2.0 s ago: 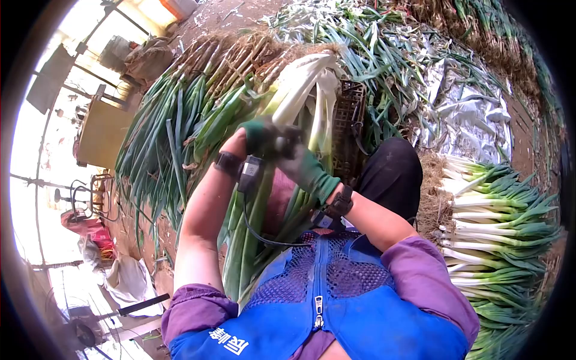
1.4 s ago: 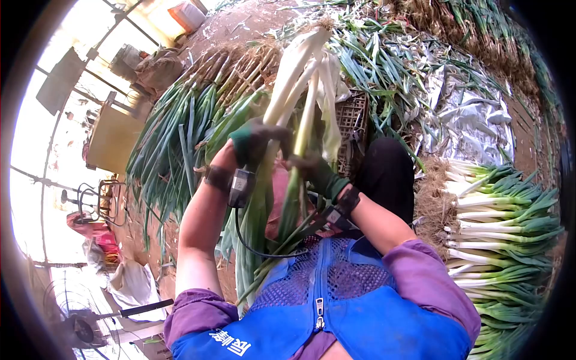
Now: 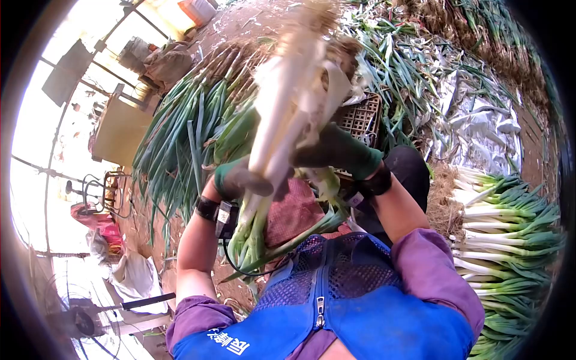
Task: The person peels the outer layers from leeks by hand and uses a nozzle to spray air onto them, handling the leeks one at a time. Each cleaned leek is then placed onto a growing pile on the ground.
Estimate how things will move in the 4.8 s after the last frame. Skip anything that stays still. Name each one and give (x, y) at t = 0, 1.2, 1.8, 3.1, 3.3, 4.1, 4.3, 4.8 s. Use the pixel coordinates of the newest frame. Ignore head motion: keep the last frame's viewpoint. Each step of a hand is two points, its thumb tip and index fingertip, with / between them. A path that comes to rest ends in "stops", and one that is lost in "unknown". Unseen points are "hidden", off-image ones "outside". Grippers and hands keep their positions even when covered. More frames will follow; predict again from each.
bunch of peeled leeks: (270, 162) (287, 183) (246, 164) (147, 194) (123, 200) (76, 225) (100, 181) (400, 209)
peeled outer leek layers: (328, 148) (369, 162) (452, 127) hidden hidden hidden hidden hidden
left hand: (269, 194)/(288, 173) (267, 230)/(293, 218) (260, 184)/(264, 178) (105, 137)/(115, 124) (59, 160)/(63, 142) (28, 195)/(27, 180) (93, 133)/(107, 121) (389, 229)/(384, 203)
right hand: (296, 160)/(289, 131) (341, 139)/(334, 131) (474, 122)/(471, 128) (255, 240)/(242, 225) (279, 218)/(278, 213) (304, 182)/(291, 173) (250, 181)/(202, 181) (389, 177)/(394, 179)

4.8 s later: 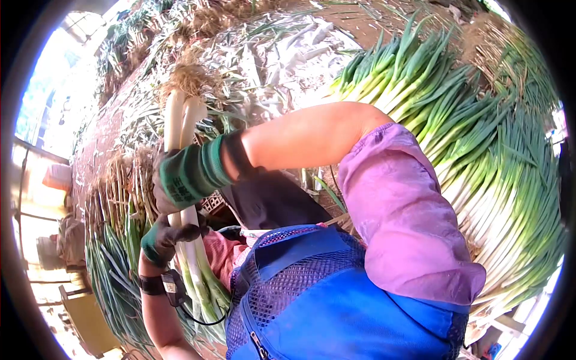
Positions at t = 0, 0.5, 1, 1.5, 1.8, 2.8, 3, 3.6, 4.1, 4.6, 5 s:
bunch of peeled leeks: (185, 207) (389, 31) (425, 120) (411, 122) (408, 116) hidden hidden hidden hidden hidden hidden
air nozzle with hose: hidden hidden hidden hidden (210, 182) (213, 191) (217, 189) (219, 191) (219, 217) (224, 187) (232, 193)
leek: hidden hidden hidden hidden hidden (151, 238) (159, 242) (154, 240) (183, 230) (176, 237) (212, 239)
left hand: (192, 225)/(196, 209) (109, 176)/(109, 158) (183, 199)/(184, 194) (232, 227)/(233, 227) (243, 216)/(244, 213) (161, 241)/(153, 239) (168, 250)/(159, 250) (152, 225)/(149, 230) (191, 224)/(171, 223) (174, 230)/(176, 225) (213, 235)/(214, 233)
right hand: (179, 193)/(179, 192) (439, 46)/(448, 34) (409, 115)/(408, 124) (397, 118)/(399, 129) (398, 124)/(407, 126) (218, 211)/(209, 183) (220, 210)/(214, 182) (217, 208)/(219, 196) (225, 231)/(215, 221) (224, 207)/(222, 199) (228, 211)/(231, 207)

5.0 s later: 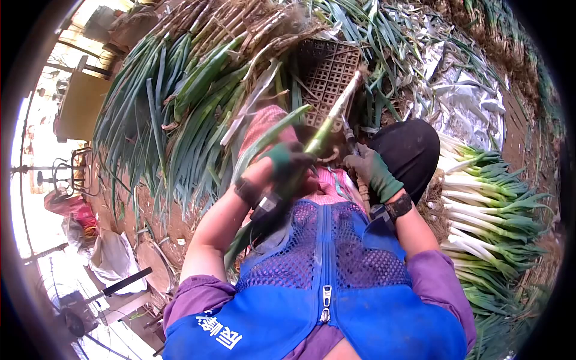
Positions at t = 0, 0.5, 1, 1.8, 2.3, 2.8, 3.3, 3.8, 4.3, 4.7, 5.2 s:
air nozzle with hose: (351, 140) (334, 162) (328, 143) (345, 131) (334, 111) (333, 123) (325, 137) (320, 137) stops
leek: (302, 162) (295, 140) (297, 139) (302, 158) (300, 160) (293, 150) (294, 145) stops
thin pale leek stalk: hidden hidden hidden hidden hidden hidden (254, 71) (302, 98) hidden hidden hidden
left hand: (308, 159)/(305, 155) (305, 138)/(298, 132) (301, 134)/(297, 131) (304, 155)/(306, 145) (299, 166)/(302, 156) (287, 147)/(286, 146) (257, 77)/(247, 74) (285, 109)/(285, 122) (262, 50)/(246, 48) (247, 91)/(238, 92) (252, 24)/(249, 19)
right hand: (346, 159)/(346, 155) (342, 194)/(340, 169) (333, 167)/(334, 148) (341, 149)/(342, 142) (331, 125)/(339, 117) (333, 138)/(341, 131) (325, 154)/(338, 136) (321, 154)/(333, 135) (320, 154)/(331, 137) (316, 155)/(330, 133) (315, 153)/(328, 131)

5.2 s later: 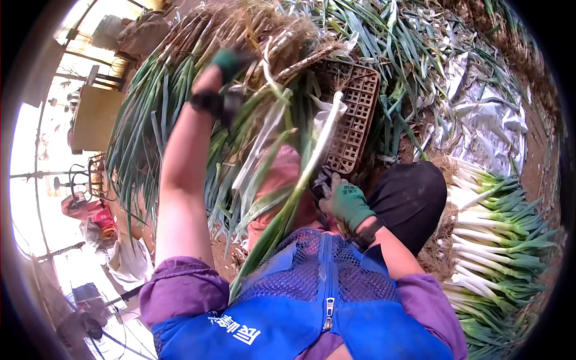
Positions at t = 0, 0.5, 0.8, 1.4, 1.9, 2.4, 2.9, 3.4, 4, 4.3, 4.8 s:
air nozzle with hose: (324, 183) (328, 182) (348, 169) (332, 207) (330, 206) (327, 196) (350, 136) (352, 153) (366, 136) (345, 173) (347, 164)
leek: (243, 115) (242, 128) (278, 157) (294, 162) (294, 160) (294, 161) (297, 167) (305, 173) (304, 183) (298, 190) (302, 178)
left hand: (251, 57)/(248, 47) (252, 132)/(246, 125) (298, 150)/(293, 148) (304, 154)/(297, 154) (296, 147)/(293, 146) (291, 150)/(288, 147) (294, 158)/(292, 158) (311, 170)/(300, 171) (313, 186)/(295, 183) (299, 176)/(294, 181) (223, 106)/(206, 87)
right hand: (322, 201)/(338, 174) (328, 206)/(343, 176) (338, 201)/(345, 178) (331, 239)/(343, 205) (329, 235)/(338, 207) (328, 221)/(335, 197) (338, 154)/(352, 147) (343, 170)/(354, 160) (353, 148)/(363, 147) (339, 191)/(343, 178) (337, 179)/(350, 167)

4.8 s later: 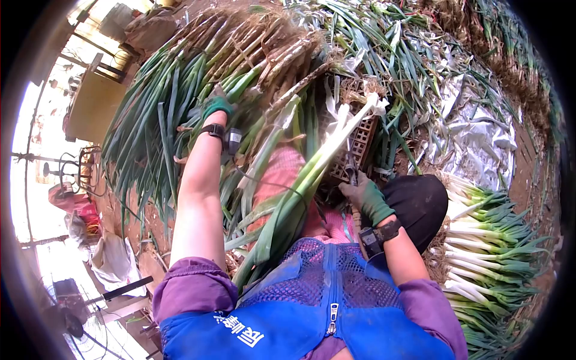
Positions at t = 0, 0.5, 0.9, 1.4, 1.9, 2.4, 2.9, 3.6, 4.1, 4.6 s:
air nozzle with hose: (352, 171) (345, 171) (354, 169) (364, 175) (345, 201) (337, 205) (346, 147) (341, 143) (333, 130) (321, 118)
leek: (230, 97) (249, 148) (252, 146) (300, 169) (311, 181) (308, 177) (310, 171) (314, 170) (302, 170) (300, 172)
left hand: (234, 105)/(219, 84) (261, 159)/(253, 148) (266, 138)/(255, 129) (318, 151)/(303, 147) (299, 155)/(299, 154) (307, 155)/(300, 154) (307, 152)/(297, 150) (305, 155)/(303, 152) (290, 169)/(300, 161) (295, 171)/(307, 164)
right hand: (342, 185)/(353, 175) (336, 187)/(347, 172) (344, 184)/(354, 172) (353, 195)/(353, 188) (341, 231)/(344, 205) (339, 236)/(343, 213) (337, 168)/(342, 165) (335, 159)/(341, 162) (329, 147)/(337, 148) (320, 134)/(328, 143)

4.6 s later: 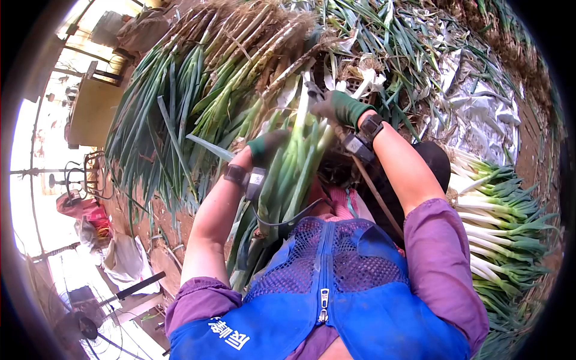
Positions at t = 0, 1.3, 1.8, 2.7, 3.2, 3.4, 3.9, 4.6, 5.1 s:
air nozzle with hose: (316, 94) (371, 140) (373, 136) (327, 167) (336, 123) (334, 125) (332, 154) (332, 104) (324, 101)
leek: (248, 115) (247, 116) (237, 127) (282, 137) (291, 135) (286, 135) (277, 125) (278, 142) (273, 134)
left hand: (294, 147)/(306, 140) (253, 123)/(241, 109) (242, 130)/(237, 121) (291, 126)/(290, 128) (297, 125)/(292, 123) (291, 125)/(288, 122) (286, 118)/(283, 114) (287, 130)/(287, 129) (271, 134)/(276, 133)
right hand: (317, 109)/(325, 118) (361, 155)/(367, 144) (363, 151)/(365, 140) (327, 194)/(333, 181) (324, 133)/(333, 137) (326, 139)/(333, 150) (327, 176)/(333, 178) (326, 116)/(331, 121) (318, 112)/(326, 124)

